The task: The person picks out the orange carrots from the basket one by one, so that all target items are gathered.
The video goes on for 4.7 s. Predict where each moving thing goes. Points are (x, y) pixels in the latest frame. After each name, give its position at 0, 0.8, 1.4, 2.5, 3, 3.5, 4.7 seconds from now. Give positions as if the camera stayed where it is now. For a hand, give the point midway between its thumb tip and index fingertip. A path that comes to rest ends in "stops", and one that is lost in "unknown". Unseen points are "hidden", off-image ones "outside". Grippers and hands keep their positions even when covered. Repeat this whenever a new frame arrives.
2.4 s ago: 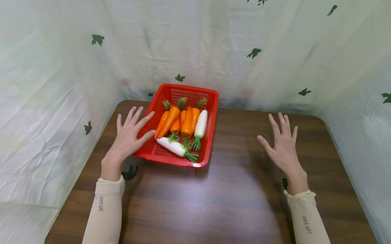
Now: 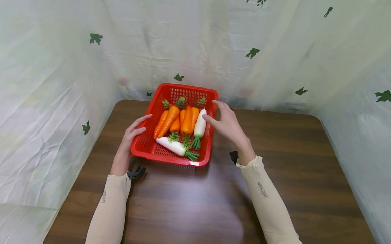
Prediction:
orange toy carrot: (188, 122) (188, 122) (188, 122) (184, 126) (183, 120) (190, 116) (213, 117)
right hand: (203, 108) (190, 100) (182, 107) (180, 113) (180, 111) (185, 105) (210, 104)

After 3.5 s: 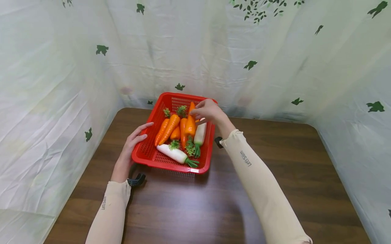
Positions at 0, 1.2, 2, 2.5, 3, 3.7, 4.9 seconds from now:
orange toy carrot: (191, 123) (214, 124) (230, 137) (229, 141) (229, 143) (224, 138) (224, 138)
right hand: (186, 113) (210, 112) (225, 127) (225, 131) (225, 133) (229, 124) (198, 108)

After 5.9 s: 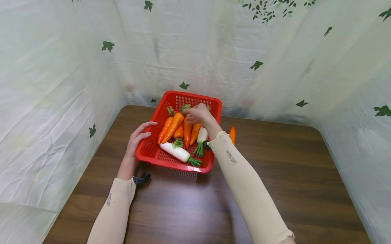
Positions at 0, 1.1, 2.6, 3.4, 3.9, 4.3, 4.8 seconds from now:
orange toy carrot: (174, 126) (173, 126) (186, 119) (208, 126) (220, 127) (231, 130) (244, 135)
right hand: (180, 114) (174, 114) (182, 110) (203, 114) (217, 115) (226, 119) (237, 124)

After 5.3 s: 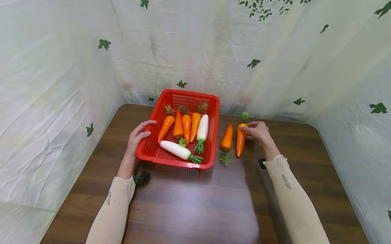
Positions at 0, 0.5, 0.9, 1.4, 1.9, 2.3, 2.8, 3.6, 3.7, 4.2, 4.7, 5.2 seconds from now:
right hand: (237, 127) (239, 129) (243, 127) (236, 120) (225, 114) (210, 108) (192, 110) (175, 112) (173, 113) (165, 119) (163, 119) (159, 124)

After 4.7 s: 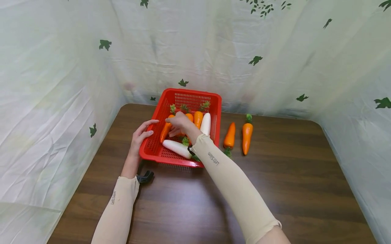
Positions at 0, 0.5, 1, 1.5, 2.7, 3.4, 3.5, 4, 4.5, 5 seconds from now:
orange toy carrot: (167, 127) (166, 125) (168, 121) (174, 115) (198, 106) (218, 109) (222, 110) (240, 116) (257, 126) (262, 134)
right hand: (165, 119) (161, 123) (162, 122) (169, 115) (192, 109) (213, 113) (216, 113) (234, 120) (250, 128) (255, 136)

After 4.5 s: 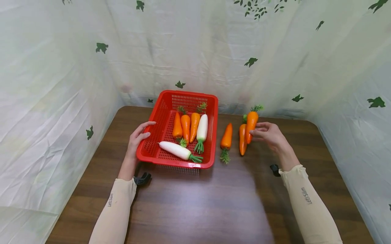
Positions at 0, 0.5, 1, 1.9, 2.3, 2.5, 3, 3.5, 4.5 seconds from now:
orange toy carrot: (251, 125) (256, 134) (254, 136) (255, 139) stops
right hand: (246, 128) (252, 136) (251, 140) (251, 131) (240, 125) (231, 121) (209, 113) (194, 113) (177, 118)

